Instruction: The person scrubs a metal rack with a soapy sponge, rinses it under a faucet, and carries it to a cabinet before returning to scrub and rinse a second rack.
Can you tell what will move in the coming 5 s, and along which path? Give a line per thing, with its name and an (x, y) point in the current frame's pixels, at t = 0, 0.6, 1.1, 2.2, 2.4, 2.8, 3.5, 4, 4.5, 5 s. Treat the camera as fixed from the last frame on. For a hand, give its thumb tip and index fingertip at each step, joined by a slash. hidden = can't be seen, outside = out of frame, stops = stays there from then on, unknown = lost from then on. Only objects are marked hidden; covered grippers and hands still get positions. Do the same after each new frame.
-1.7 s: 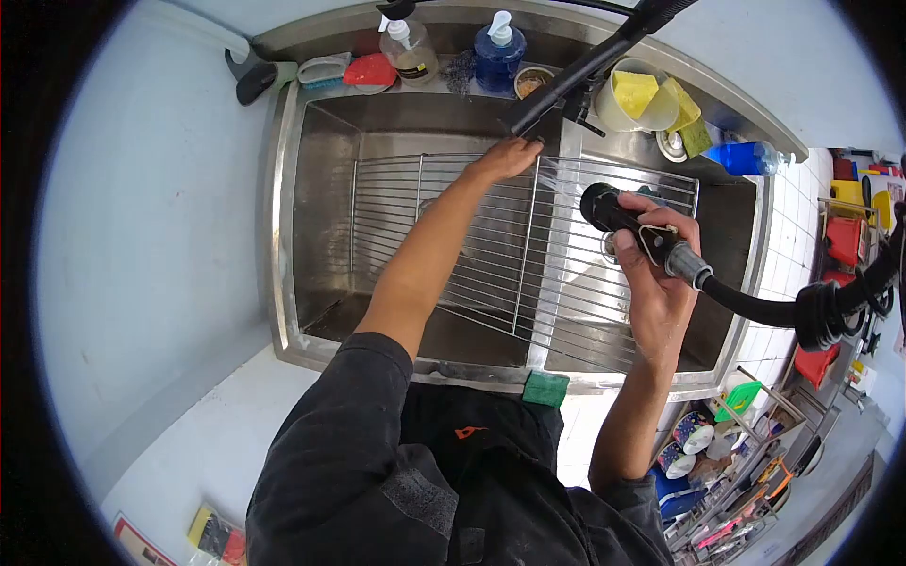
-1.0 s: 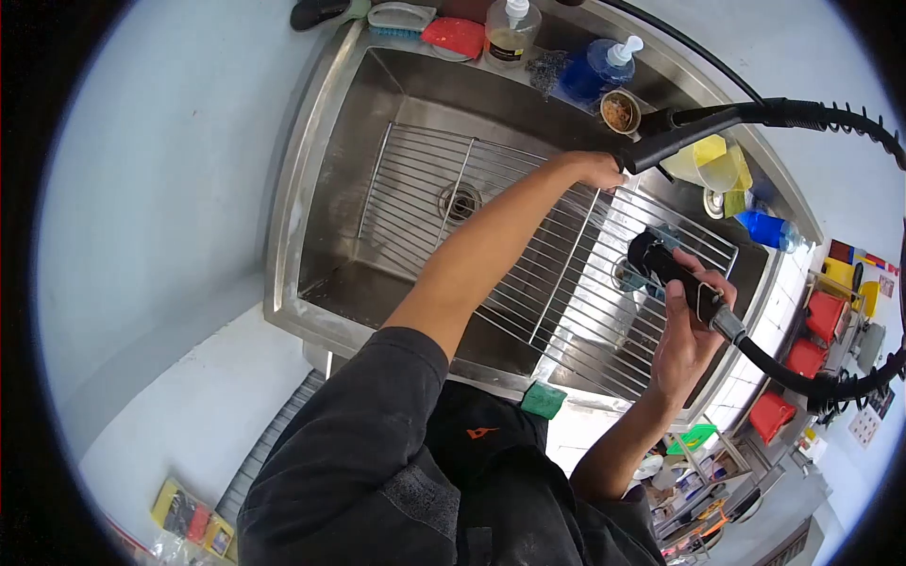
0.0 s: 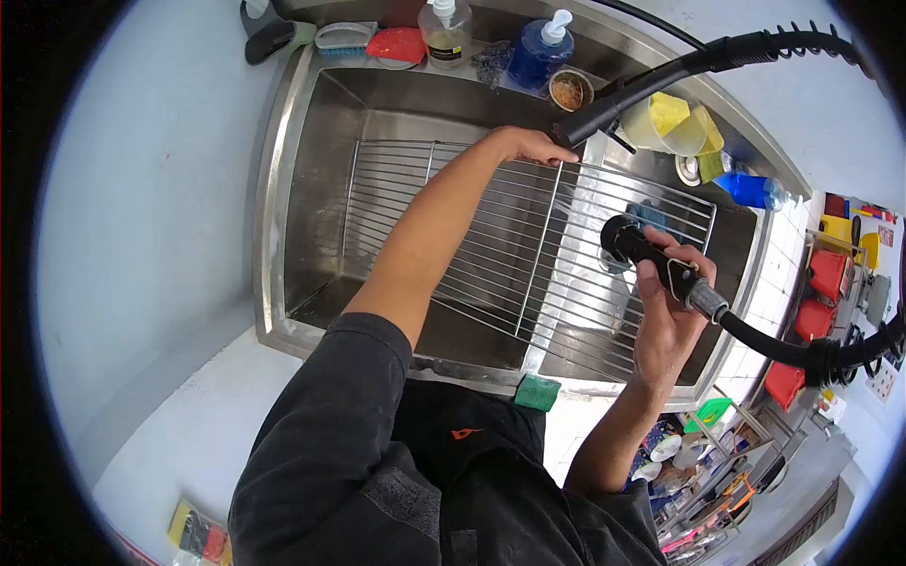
metal wire rack: (510, 250) (504, 245) (497, 233) (500, 243) (502, 247) (522, 287) (513, 323) (511, 348) outside (293, 488)
black pull-down faucet sprayer: (651, 258) (581, 209) (461, 202) (553, 351) (616, 385) (662, 384) stops
left hand: (579, 163)/(555, 167) (538, 147)/(519, 154) (420, 139)/(418, 142) (498, 282)/(462, 282) (543, 311)/(511, 293) (551, 383)/(548, 334) (586, 305)/(564, 254) (642, 202)/(628, 168) (417, 461)/(455, 321) (132, 501)/(121, 508)
right hand: (642, 263)/(670, 246) (606, 226)/(635, 210) (508, 226)/(558, 205) (546, 307)/(574, 278) (596, 322)/(622, 300) (680, 336)/(714, 310) (652, 393)/(644, 384) (626, 460)/(627, 445) outside outside

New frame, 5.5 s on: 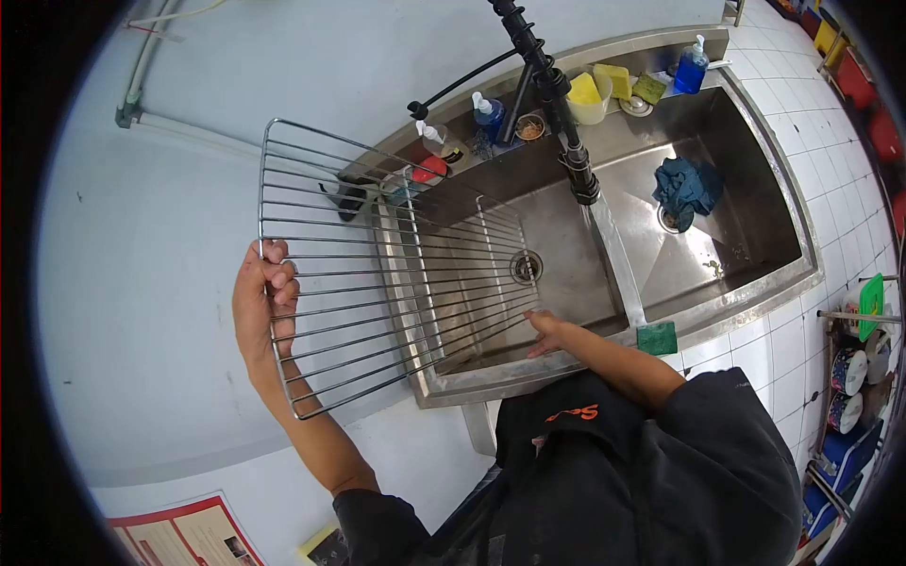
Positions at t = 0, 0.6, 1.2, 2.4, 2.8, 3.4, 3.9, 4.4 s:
metal wire rack: (396, 269) (415, 279) (432, 269) (445, 273) (445, 271) (453, 271) stops
black pull-down faucet sprayer: (580, 175) (580, 175) (456, 178) (418, 215) (421, 183) (475, 183) (479, 182) (518, 190)
left hand: (271, 260)/(268, 254) (286, 292)/(289, 287) (312, 288)/(318, 290) (335, 291)/(332, 295) stops
right hand: (521, 312)/(533, 316) (571, 220)/(602, 192) (456, 189)/(469, 180) (432, 218)/(448, 217) (430, 187)/(444, 179) (484, 199)/(490, 180) (490, 199)/(493, 179) (528, 202)/(532, 189)

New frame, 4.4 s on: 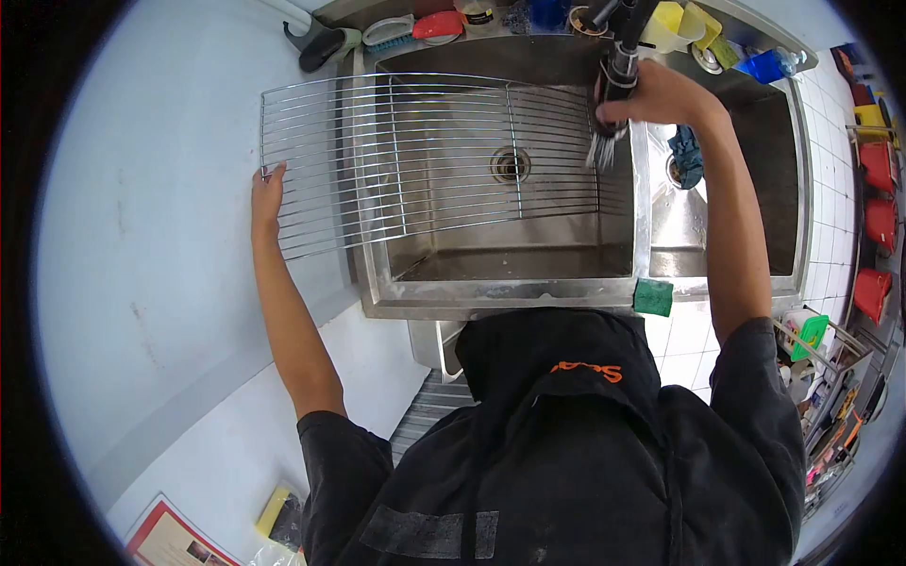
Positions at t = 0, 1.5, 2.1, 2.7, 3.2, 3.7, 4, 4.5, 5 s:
metal wire rack: (439, 156) (415, 169) (409, 175) (415, 165) (409, 162) (401, 214) (490, 223) (536, 205) (597, 172)
black pull-down faucet sprayer: (613, 92) (534, 133) (518, 125) (607, 80) stops
left hand: (284, 161)/(268, 167) (356, 194)/(409, 201) (346, 235)/(372, 203) (337, 219)/(367, 177) (216, 219)/(267, 175) unknown
right hand: (606, 109)/(609, 94) (512, 150)/(506, 131) (500, 138)/(497, 117) (524, 180)/(535, 159) (505, 178)/(511, 172) (498, 237)/(503, 197) (558, 303)/(561, 251) (604, 255)/(610, 226) (643, 215)/(654, 200)

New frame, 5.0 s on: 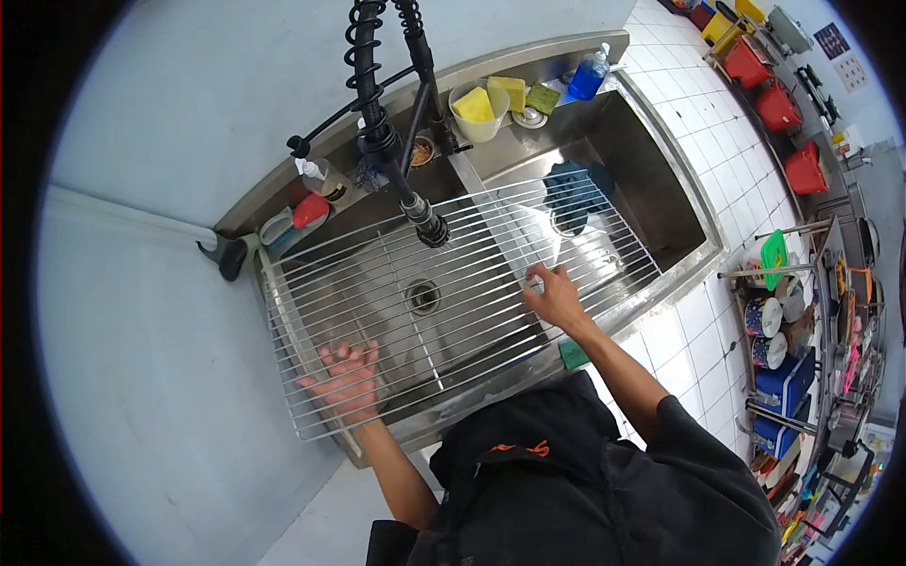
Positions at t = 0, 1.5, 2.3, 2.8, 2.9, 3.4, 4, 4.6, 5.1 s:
metal wire rack: (460, 290) (532, 240) (541, 238) (535, 239) (536, 237) (525, 234) (529, 232) (527, 239) (524, 227)
black pull-down faucet sprayer: (426, 221) (426, 221) (426, 221) (426, 221) (426, 221) (426, 221) (426, 221) (486, 229) (486, 242)
left hand: (296, 379)/(323, 355) (389, 352)/(410, 334) (400, 325)/(423, 341) (402, 314)/(435, 320) (400, 315)/(432, 319) (402, 310)/(417, 316) (529, 323)/(528, 292) (536, 314)/(511, 274) (527, 302)/(505, 271)
right hand: (524, 296)/(529, 277) (597, 241)/(597, 223) (612, 236)/(610, 219) (540, 247)/(546, 222) (478, 286)/(478, 255) (444, 225)/(439, 215) (455, 188)/(429, 185) (473, 237)/(459, 203) (476, 245)/(458, 212)

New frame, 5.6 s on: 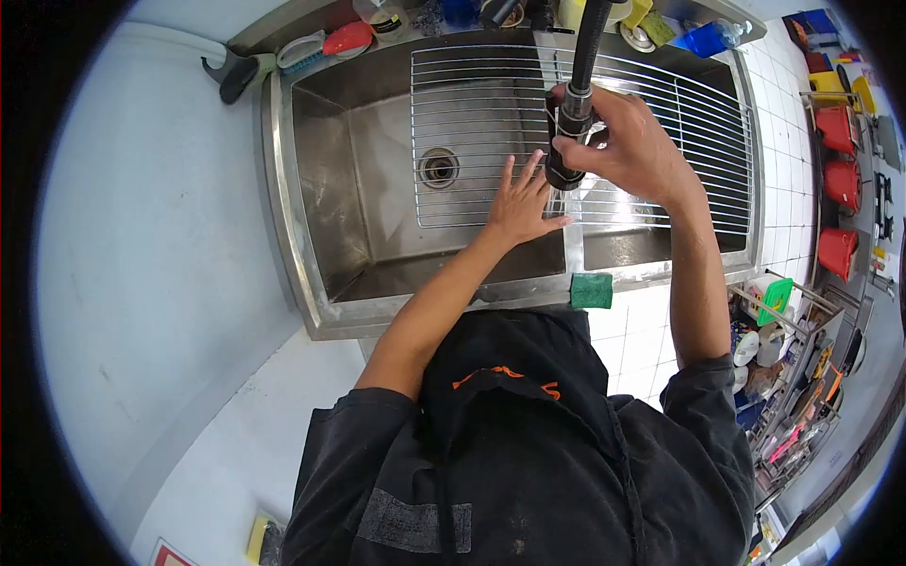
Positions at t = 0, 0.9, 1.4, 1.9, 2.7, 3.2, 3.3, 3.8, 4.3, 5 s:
metal wire rack: (595, 139) (592, 135) (590, 132) (582, 134) (572, 129) (574, 127) (569, 133) (575, 124) (578, 129) (593, 138)
black pull-down faucet sprayer: (569, 146) (561, 53) (540, 144) (491, 137) (466, 65) (500, 49) (522, 55) (557, 50) (510, 109) (514, 83)
left hand: (571, 222)/(558, 169) (542, 223)/(547, 188) (502, 203)/(485, 167) (487, 215)/(472, 180) (408, 92)/(435, 101) (443, 49)/(433, 41) (471, 58)/(460, 43) (526, 131)/(521, 96) (423, 169)/(419, 169) (431, 154)/(421, 165)
right hand: (561, 143)/(556, 93) (546, 69)/(556, 34) (532, 144)/(536, 110) (483, 138)/(495, 96) (458, 76)/(464, 33) (490, 63)/(496, 23) (518, 68)/(520, 28) (554, 65)/(555, 29) (506, 109)/(512, 70) (549, 91)/(528, 88)

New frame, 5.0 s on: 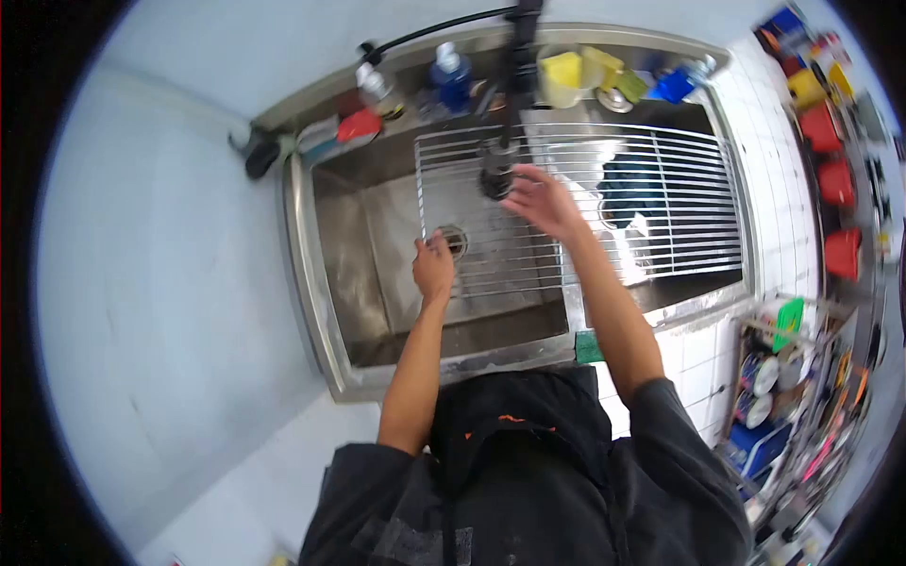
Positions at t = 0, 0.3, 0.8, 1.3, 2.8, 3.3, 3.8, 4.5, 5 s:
metal wire rack: (580, 205) (588, 210) (589, 212) (584, 205) (629, 242) (588, 347) (560, 417) (624, 462) (528, 517)
left hand: (439, 233)/(431, 244) (440, 233)/(431, 245) (441, 231)/(432, 243) (439, 233)/(431, 246) (433, 269)/(433, 287) (385, 306)/(389, 318) (400, 327)/(404, 336) (467, 452)/(469, 436) (517, 454)/(520, 435)
right hand: (534, 170)/(516, 169) (472, 158)/(453, 155) (493, 169)/(483, 172) (524, 154)/(520, 160) (838, 244)/(837, 269) unknown

